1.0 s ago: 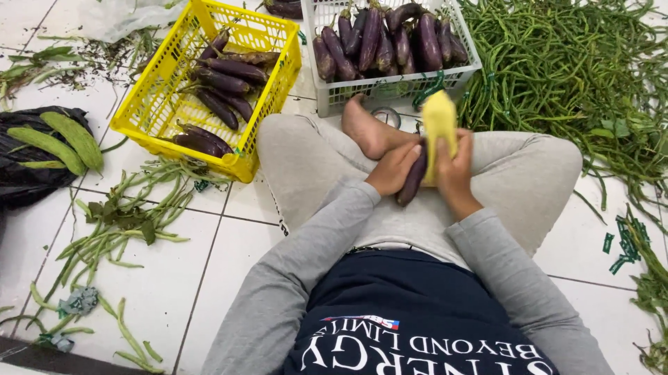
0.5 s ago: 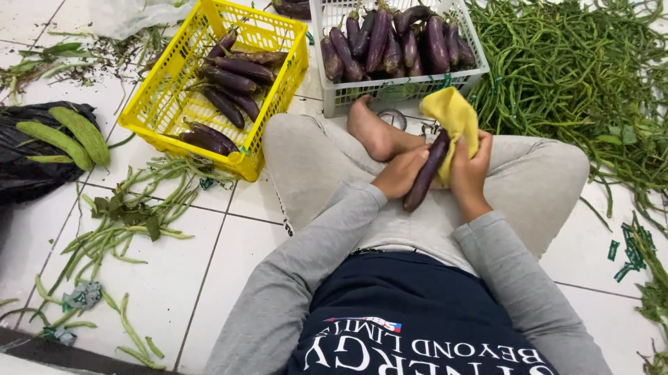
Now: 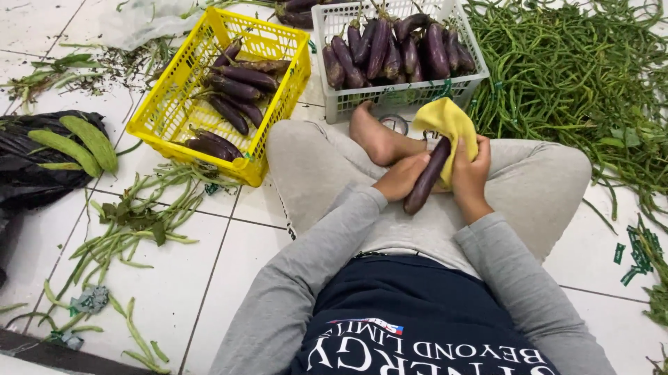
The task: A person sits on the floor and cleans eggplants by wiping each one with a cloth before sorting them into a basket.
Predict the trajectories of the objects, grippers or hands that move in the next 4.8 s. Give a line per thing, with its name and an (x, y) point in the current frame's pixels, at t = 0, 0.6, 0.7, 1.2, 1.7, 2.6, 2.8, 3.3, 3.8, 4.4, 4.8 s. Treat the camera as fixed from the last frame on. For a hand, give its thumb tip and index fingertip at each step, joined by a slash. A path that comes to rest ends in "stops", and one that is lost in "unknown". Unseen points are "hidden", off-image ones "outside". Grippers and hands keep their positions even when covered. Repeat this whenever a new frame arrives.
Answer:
long purple eggplant: (431, 170) (430, 170) (428, 168) (429, 169) (423, 168) (420, 170) (414, 144) (417, 143) (419, 156) (414, 143) (416, 167)
yellow cloth: (452, 131) (455, 129) (459, 134) (449, 130) (431, 141) (434, 141) (398, 157) (391, 161) (449, 129) (393, 149) (431, 139)
left hand: (424, 154)/(436, 157) (424, 154)/(435, 157) (424, 152)/(434, 151) (421, 153)/(433, 159) (423, 158)/(433, 160) (420, 151)/(427, 151) (414, 152)/(418, 150) (411, 161)/(420, 158) (411, 140)/(422, 135) (412, 142)/(423, 141) (416, 145)/(428, 149)
right hand: (457, 140)/(462, 137) (456, 141)/(469, 134) (456, 141)/(469, 137) (451, 144)/(463, 137) (437, 151)/(450, 143) (434, 156)/(448, 146) (413, 170)/(424, 158) (408, 174)/(417, 165) (453, 139)/(463, 134) (409, 166)/(415, 156) (427, 158)/(441, 149)

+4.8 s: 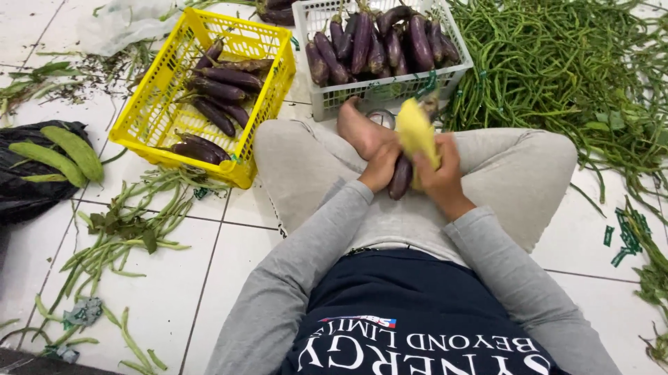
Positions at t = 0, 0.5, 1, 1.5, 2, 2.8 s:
yellow cloth: (416, 135) (429, 132) (440, 124) (434, 125) (413, 136) (431, 134)
left hand: (402, 142)/(416, 145) (407, 151)/(416, 145) (409, 149)/(421, 151) (405, 147)/(419, 146) (398, 145)/(403, 157) (399, 151)/(410, 147)
right hand: (414, 155)/(426, 145) (422, 146)/(434, 142) (434, 138)/(443, 136) (428, 139)/(438, 138) (415, 149)/(422, 147) (427, 152)/(434, 146)

